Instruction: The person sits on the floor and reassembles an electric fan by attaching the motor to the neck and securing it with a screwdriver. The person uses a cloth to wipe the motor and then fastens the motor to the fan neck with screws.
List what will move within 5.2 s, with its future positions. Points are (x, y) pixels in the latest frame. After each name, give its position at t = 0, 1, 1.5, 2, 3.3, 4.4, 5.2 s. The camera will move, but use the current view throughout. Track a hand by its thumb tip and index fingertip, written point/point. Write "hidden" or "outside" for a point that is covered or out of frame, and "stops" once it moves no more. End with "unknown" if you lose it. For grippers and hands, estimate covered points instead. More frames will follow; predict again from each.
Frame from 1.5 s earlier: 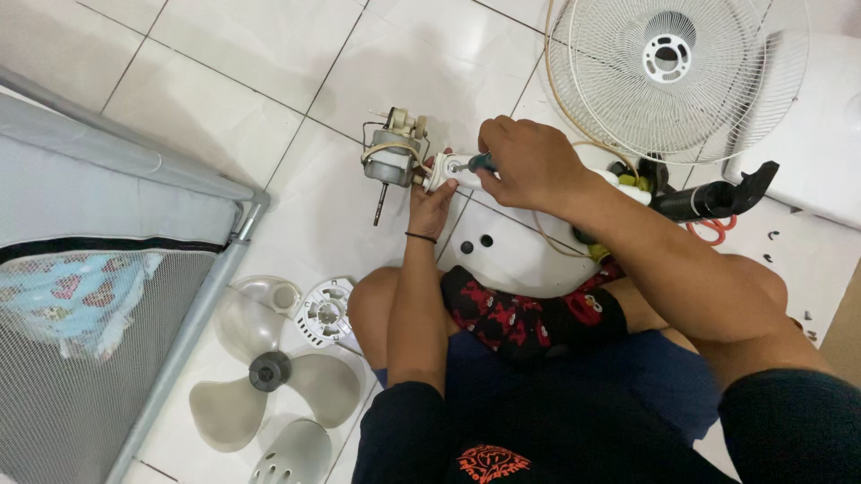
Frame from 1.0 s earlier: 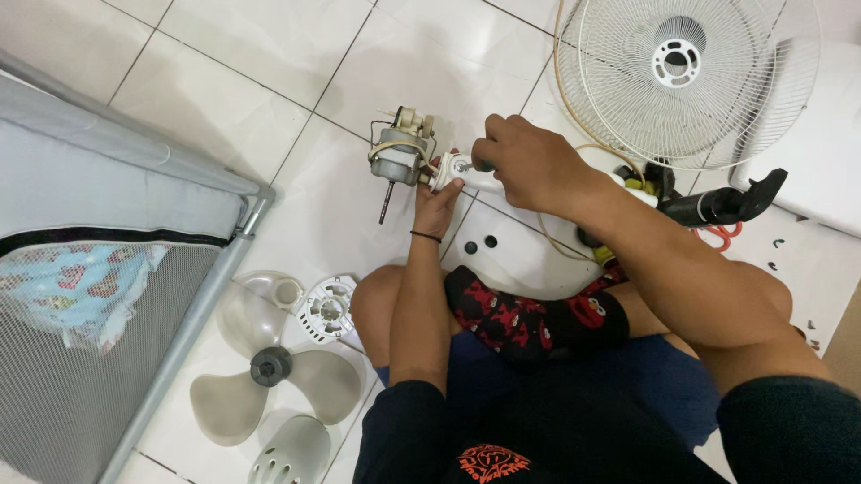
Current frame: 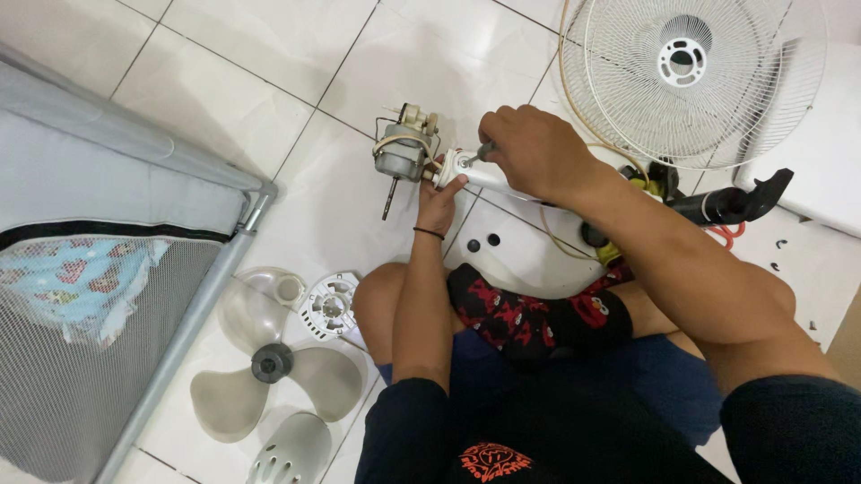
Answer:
white fan neck with motor: (490, 175) (490, 173) (490, 173) (491, 174) (509, 177) (511, 177) (488, 183)
green-handled screwdriver: (484, 152) (485, 154) (492, 141) (485, 150) (554, 146) (552, 164) (544, 173)
small metal screw: hidden hidden hidden hidden hidden (478, 193) (402, 202)
left hand: (464, 178)/(447, 156) (465, 178)/(445, 157) (462, 177)/(444, 157) (463, 178)/(448, 158) (459, 178)/(458, 189) (477, 207)/(474, 205) (355, 214)/(347, 193)
right hand: (486, 156)/(493, 139) (483, 154)/(515, 140) (495, 150)/(492, 125) (510, 155)/(503, 155) (563, 167)/(573, 164) (566, 182)/(579, 176) (561, 189)/(574, 185)

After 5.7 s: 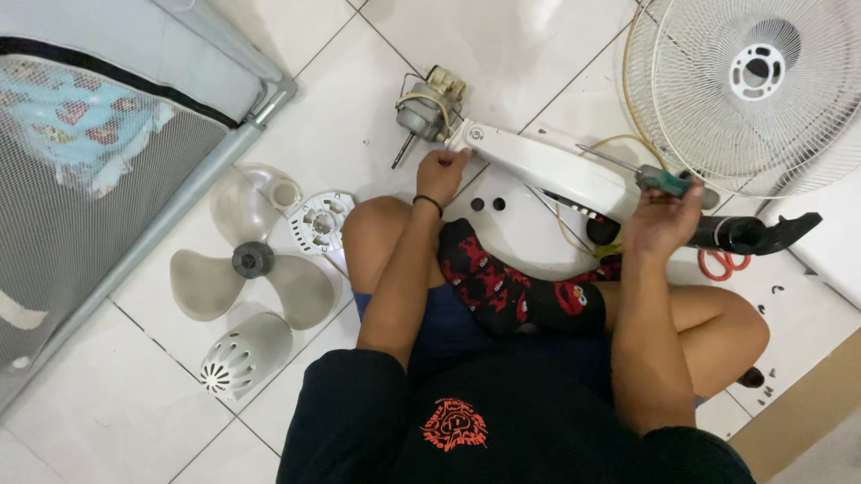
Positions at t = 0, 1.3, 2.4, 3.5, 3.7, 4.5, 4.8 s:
white fan neck with motor: (519, 156) (514, 142) (492, 152) (499, 148) (500, 149) (506, 155) (502, 159)
green-handled screwdriver: (648, 176) hidden hidden hidden hidden (702, 180) (596, 153)
left hand: (469, 149)/(457, 161) (469, 121)/(465, 131) (409, 92)/(437, 65) (462, 133)/(458, 124) stops
right hand: (704, 192)/(688, 181) (554, 195)/(579, 152) (530, 206)/(594, 166) (542, 196)/(560, 131) (532, 196)/(550, 133) (812, 186)/(769, 191) (620, 169)/(627, 157)

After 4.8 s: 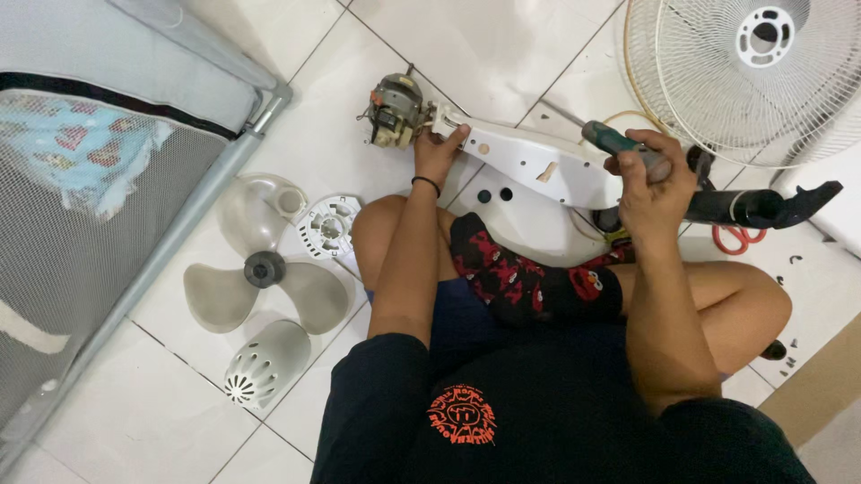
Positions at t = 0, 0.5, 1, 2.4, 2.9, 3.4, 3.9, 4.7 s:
green-handled screwdriver: (600, 136) (637, 156) (589, 149) (521, 149) (517, 140) (520, 140) (504, 142) (505, 135)
left hand: (466, 128)/(453, 122) (459, 128)/(441, 117) (458, 122)/(435, 110) (466, 127)/(444, 107) (468, 126)/(450, 110) stops
right hand: (626, 150)/(633, 138) (634, 189)/(657, 172) (574, 184)/(589, 166) (525, 155)/(537, 136) (503, 145)/(537, 148) (509, 146)/(553, 141) (523, 158)/(518, 138) (498, 140)/(507, 113)

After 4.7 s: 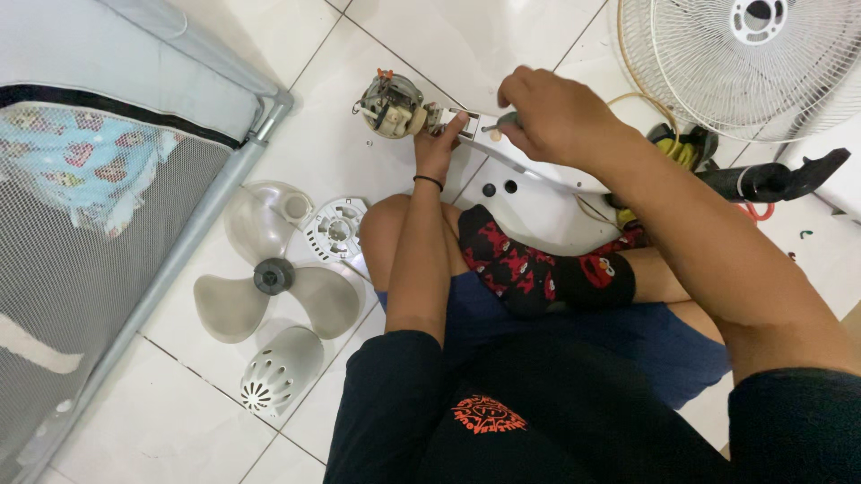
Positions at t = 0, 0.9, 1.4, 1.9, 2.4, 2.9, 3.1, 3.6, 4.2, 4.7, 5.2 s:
right hand: (501, 128)/(508, 100) (514, 109)/(550, 100) (501, 131)/(523, 98) (522, 130)/(527, 115) (514, 115)/(544, 115) (512, 125)/(552, 116) (516, 123)/(519, 96) (512, 106)/(531, 83) (512, 112)/(527, 66) (519, 130)/(519, 87) (505, 136)/(514, 91)

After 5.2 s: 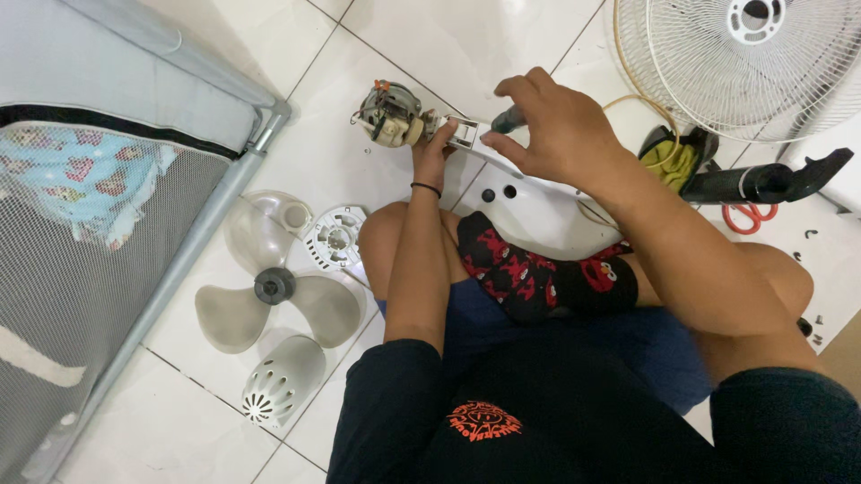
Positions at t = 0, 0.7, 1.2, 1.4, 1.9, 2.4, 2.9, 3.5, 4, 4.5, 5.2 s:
green-handled screwdriver: (506, 122) (512, 123) (512, 123) (518, 120) (515, 115) (551, 92) (588, 96) (571, 149) (531, 168) (530, 162) (557, 168)
left hand: (451, 124)/(436, 111) (452, 124)/(438, 112) (452, 122)/(438, 113) (453, 123)/(437, 113) (452, 122)/(438, 112) (450, 122)/(441, 117) (445, 133)/(444, 130) (447, 130)/(444, 135) (461, 152)/(461, 139) (368, 148)/(366, 143) (327, 178)/(312, 163)
right hand: (497, 143)/(504, 98) (514, 133)/(517, 86) (523, 133)/(517, 86) (500, 122)/(530, 75) (521, 127)/(526, 96) (572, 89)/(587, 69) (635, 104)/(631, 109) (610, 162)/(605, 165) (572, 176)/(567, 175) (570, 169)/(568, 170) (603, 170)/(595, 176)

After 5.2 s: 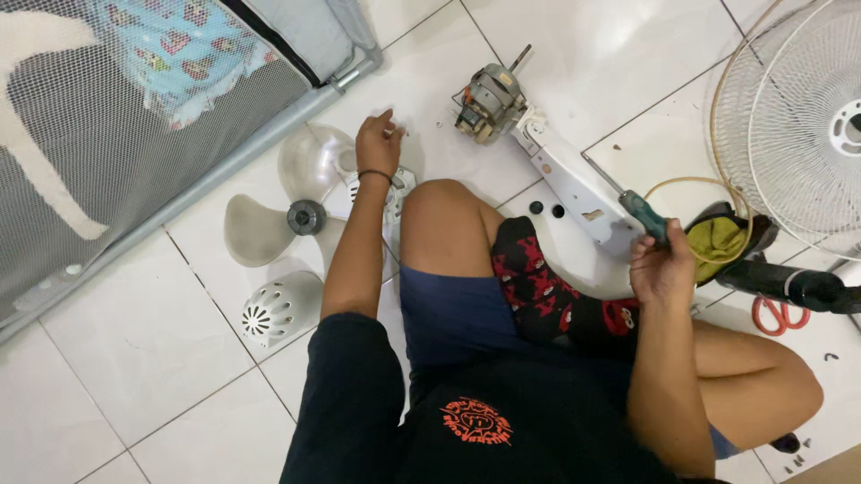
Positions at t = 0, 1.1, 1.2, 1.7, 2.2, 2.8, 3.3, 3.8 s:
white fan neck with motor: (558, 164) (613, 265) (598, 274) (545, 188) (541, 165) (536, 175) (532, 176) (517, 169)
green-handled screwdriver: (632, 203) (702, 275) (676, 284) (600, 198) (598, 182) (619, 231) (637, 229) (719, 200)
left hand: (401, 132)/(393, 113) (371, 386)/(369, 380) (363, 398)/(363, 391) (418, 295)/(413, 284) (468, 240)/(465, 231) (515, 169)/(487, 170) (515, 143)/(514, 139) (503, 160)/(515, 145)
right hand: (678, 221)/(667, 224) (675, 285)/(679, 298) (645, 300)/(659, 317) (571, 230)/(609, 223) (570, 213)/(595, 197) (596, 255)/(625, 239) (613, 242)/(646, 223) (653, 212)/(678, 219)

